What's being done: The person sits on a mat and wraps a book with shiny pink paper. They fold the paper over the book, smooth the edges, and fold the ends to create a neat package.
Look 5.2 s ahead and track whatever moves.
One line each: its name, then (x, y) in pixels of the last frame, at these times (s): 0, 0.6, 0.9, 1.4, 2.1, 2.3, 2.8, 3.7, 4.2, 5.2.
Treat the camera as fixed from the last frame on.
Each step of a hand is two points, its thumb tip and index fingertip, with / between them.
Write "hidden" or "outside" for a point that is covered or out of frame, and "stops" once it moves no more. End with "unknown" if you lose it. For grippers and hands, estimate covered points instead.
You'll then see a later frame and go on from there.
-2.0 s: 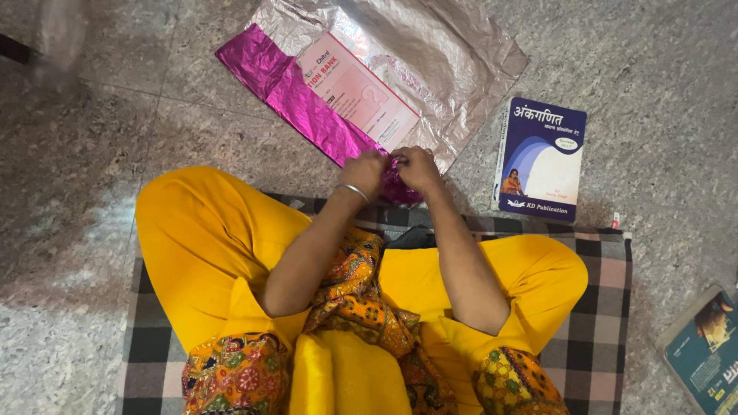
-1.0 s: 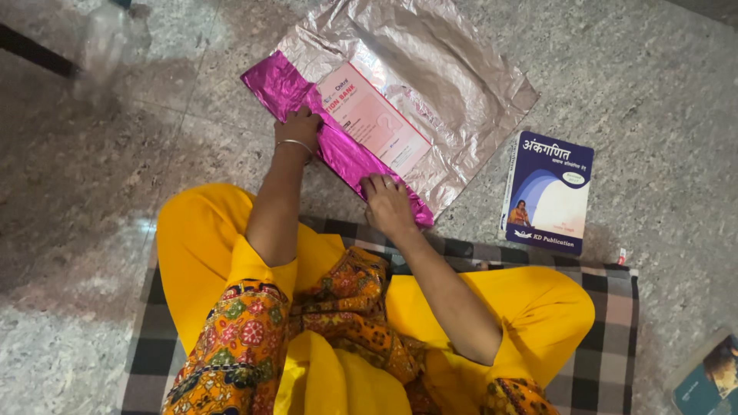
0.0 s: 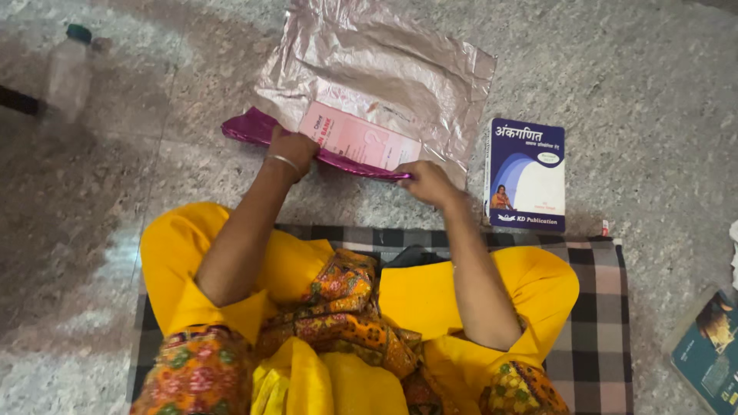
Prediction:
shiny pink wrapping paper: (369, 110) (366, 152) (369, 144) (366, 171) (369, 167) (370, 166) (368, 166) (374, 146) (375, 160) (369, 159)
left hand: (303, 157)/(310, 157) (323, 157)/(318, 134) (327, 111)/(321, 102) (314, 148)/(313, 140) (359, 171)/(363, 139) (360, 163)/(366, 133) (363, 152)/(370, 140) (340, 126)/(350, 114) (356, 157)/(366, 139) (368, 94)/(368, 96)
right hand: (399, 185)/(393, 173) (427, 193)/(422, 174) (436, 149)/(429, 132) (421, 168)/(414, 144) (385, 158)/(384, 138) (386, 146)/(387, 129) (387, 133)/(386, 113) (405, 102)/(409, 85) (386, 215)/(384, 167) (371, 167)/(375, 131)

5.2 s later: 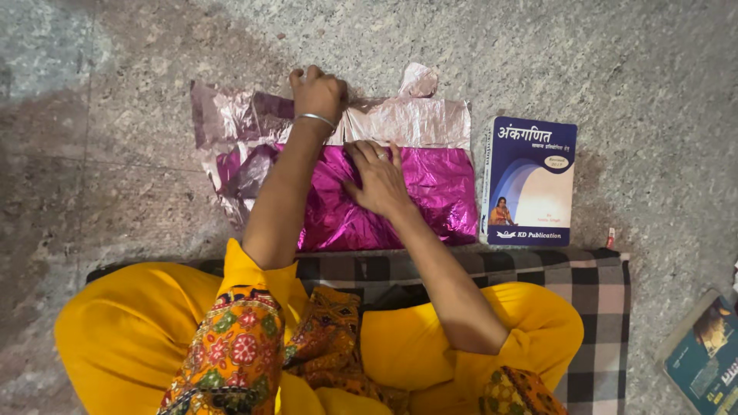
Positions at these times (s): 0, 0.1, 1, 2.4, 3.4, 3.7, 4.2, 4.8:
shiny pink wrapping paper: (344, 173) (341, 167) (330, 162) (341, 166) (363, 147) (332, 104) (318, 136) (328, 152)
left hand: (340, 97)/(340, 99) (341, 89)/(346, 87) (298, 194)/(302, 176) (269, 179)/(244, 161) (336, 168)/(334, 164) (306, 135)/(311, 126) (281, 179)/(282, 166) (272, 172)/(267, 144)
right hand: (347, 184)/(349, 143) (348, 186)/(351, 140) (388, 229)/(374, 188) (377, 202)/(378, 188) (398, 176)/(383, 184) (383, 182)/(381, 183) (366, 208)/(365, 208) (390, 190)/(402, 162)

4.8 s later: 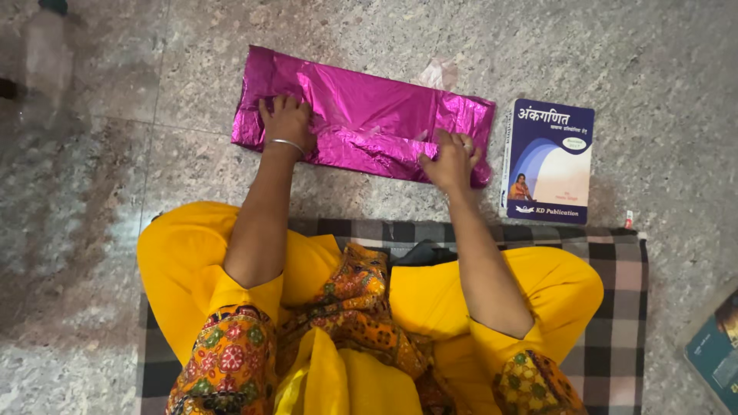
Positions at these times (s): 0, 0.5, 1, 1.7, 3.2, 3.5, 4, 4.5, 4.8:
shiny pink wrapping paper: (363, 120) (365, 122) (368, 119) (370, 127) (370, 139) (369, 140) (363, 137) stops
left hand: (309, 136)/(306, 110) (312, 131)/(307, 120) (354, 103)/(364, 81) (381, 104)/(389, 88) (365, 163)/(367, 155) (373, 180)/(382, 163) (361, 178)/(373, 157) (326, 167)/(331, 152) (327, 168)/(333, 152)
right hand: (421, 159)/(434, 132) (421, 150)/(428, 142) (419, 156)/(429, 146) (397, 147)/(399, 144) (395, 160)/(409, 148) (411, 145)/(416, 134) (408, 195)/(410, 159) (415, 180)/(419, 144) (426, 172)/(422, 133)

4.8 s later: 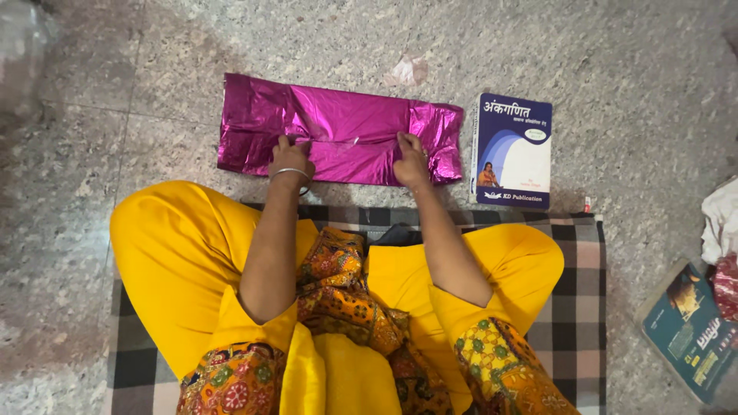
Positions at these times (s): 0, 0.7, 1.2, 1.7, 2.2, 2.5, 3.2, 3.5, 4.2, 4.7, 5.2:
left hand: (306, 161)/(311, 145) (309, 163)/(312, 142) (313, 166)/(310, 138) (313, 164)/(312, 140) (318, 164)/(312, 140) (351, 162)/(350, 138) (252, 109)/(218, 103) (215, 111)/(216, 114) (255, 101)/(213, 91) (337, 184)/(321, 155) (312, 151)/(311, 133)
right hand: (403, 164)/(399, 126) (396, 170)/(398, 136) (363, 175)/(347, 139) (374, 168)/(362, 128) (386, 160)/(376, 121) (379, 178)/(371, 142) (378, 183)/(370, 142) (377, 185)/(369, 144) (374, 185)/(370, 142) (372, 181)/(366, 142) (375, 177)/(371, 138)

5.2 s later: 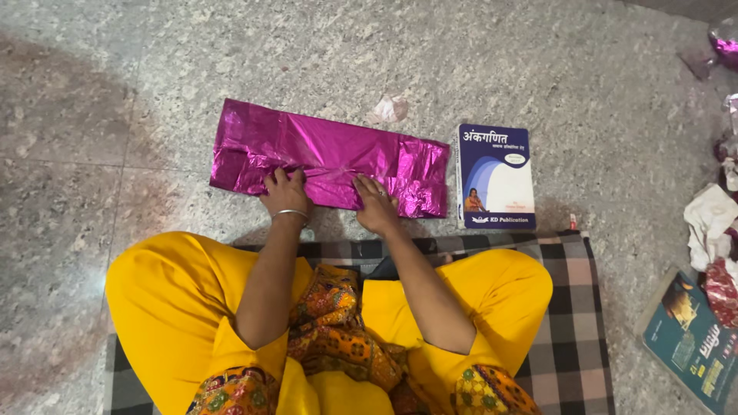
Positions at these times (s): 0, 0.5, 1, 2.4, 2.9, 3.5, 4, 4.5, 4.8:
left hand: (300, 194)/(299, 177) (304, 204)/(299, 178) (295, 191)/(291, 162) (317, 191)/(311, 167) (299, 182)/(290, 157) (351, 196)/(357, 167) (299, 166)/(269, 148) (355, 199)/(338, 169) (325, 184)/(298, 160)

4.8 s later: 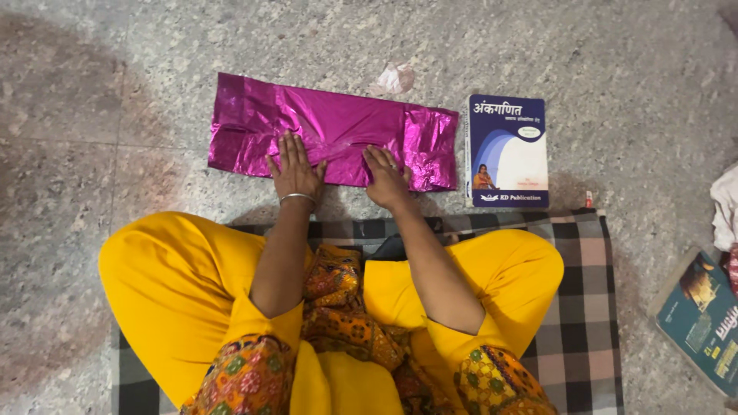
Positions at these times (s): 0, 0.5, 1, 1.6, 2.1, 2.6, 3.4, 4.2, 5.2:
shiny pink wrapping paper: (334, 136) (332, 130) (329, 131) (331, 131) (331, 124) (332, 128) (329, 132) (326, 120) (336, 121)
left hand: (323, 161)/(295, 134) (294, 165)/(282, 145) (283, 170)/(283, 160) (282, 178)/(284, 166) (308, 184)/(310, 162) (307, 181)/(311, 167) (308, 197)/(320, 171) (308, 180)/(321, 157) (286, 164)/(278, 149)
right hand: (374, 187)/(365, 152) (377, 187)/(371, 156) (375, 192)/(374, 167) (379, 187)/(377, 162) (342, 191)/(332, 158) (373, 168)/(374, 131) (374, 102)/(382, 73) (557, 129)/(594, 120) (369, 176)/(384, 149)

